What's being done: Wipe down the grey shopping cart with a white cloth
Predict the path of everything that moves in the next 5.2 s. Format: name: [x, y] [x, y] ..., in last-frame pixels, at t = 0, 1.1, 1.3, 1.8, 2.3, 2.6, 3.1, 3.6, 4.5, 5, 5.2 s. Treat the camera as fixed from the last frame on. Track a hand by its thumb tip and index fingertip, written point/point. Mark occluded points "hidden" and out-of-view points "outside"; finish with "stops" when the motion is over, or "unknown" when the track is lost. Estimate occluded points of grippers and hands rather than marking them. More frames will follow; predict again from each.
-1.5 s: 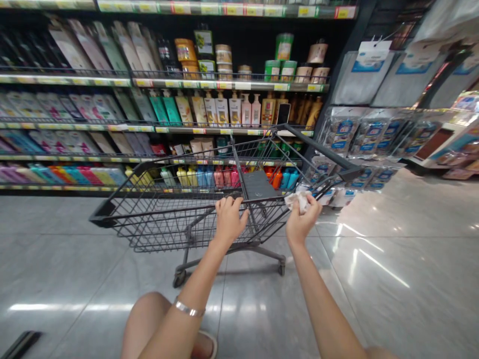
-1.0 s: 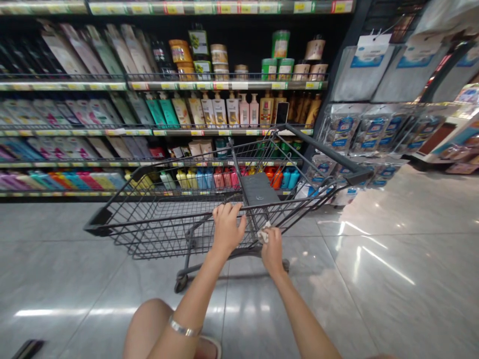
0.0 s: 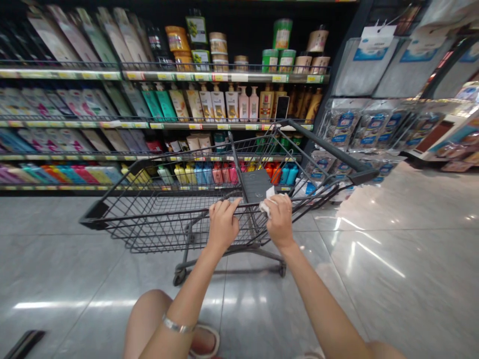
white cloth: [267, 202] [287, 230] [308, 202] [262, 205] [252, 211] [285, 209] [340, 205] [313, 217] [330, 200] [303, 222] [316, 235]
left hand: [231, 216]/[240, 200] [239, 215]/[243, 200] [240, 215]/[243, 201] [241, 217]/[244, 204] [238, 221]/[242, 207] [238, 220]/[242, 206] [254, 220]/[256, 203] [258, 220]/[258, 205] stops
right hand: [271, 210]/[260, 203] [291, 230]/[287, 226] [306, 209]/[308, 201] [264, 216]/[262, 199] [258, 214]/[250, 208] [293, 212]/[282, 204] [339, 210]/[341, 195] [307, 222]/[309, 208] [323, 212]/[329, 200] [304, 227]/[302, 225] [315, 234]/[325, 230]

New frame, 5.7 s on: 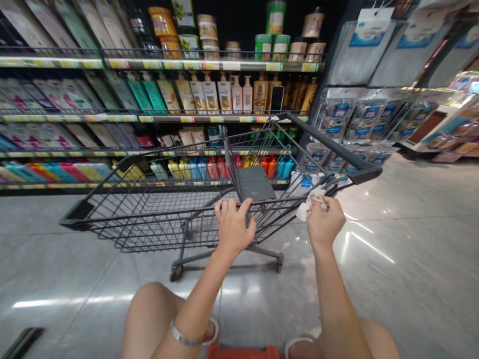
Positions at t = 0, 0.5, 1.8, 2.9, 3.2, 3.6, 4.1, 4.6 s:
white cloth: [312, 203] [300, 222] [319, 218] [300, 236] [308, 216] [293, 217] [280, 226] [285, 235]
right hand: [315, 200]/[314, 201] [305, 221]/[301, 221] [320, 215]/[322, 212] [301, 228]/[300, 229] [309, 207]/[310, 206] [299, 212]/[296, 213] [279, 223]/[282, 219] [285, 224]/[288, 222]

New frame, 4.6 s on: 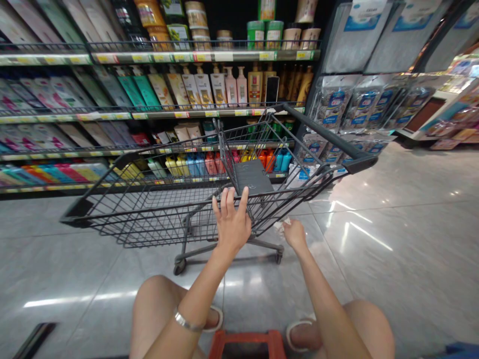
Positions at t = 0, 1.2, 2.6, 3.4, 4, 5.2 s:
white cloth: [283, 225] hidden hidden [294, 209] [270, 224] [271, 231]
left hand: [245, 216]/[246, 192] [266, 221]/[261, 217] [267, 223]/[262, 219] [269, 226]/[263, 221] [269, 226]/[264, 221] [259, 234]/[264, 222]

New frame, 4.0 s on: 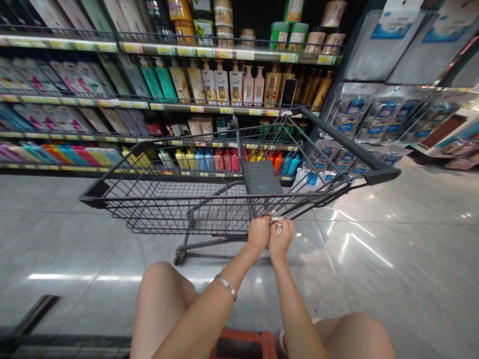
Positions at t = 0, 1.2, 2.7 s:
white cloth: [278, 224] [278, 231] [258, 226]
left hand: [276, 226]/[270, 221] [265, 233]/[270, 221] [250, 223]/[246, 218]
right hand: [277, 221]/[276, 224] [284, 232]/[280, 228] [261, 217]/[265, 214]

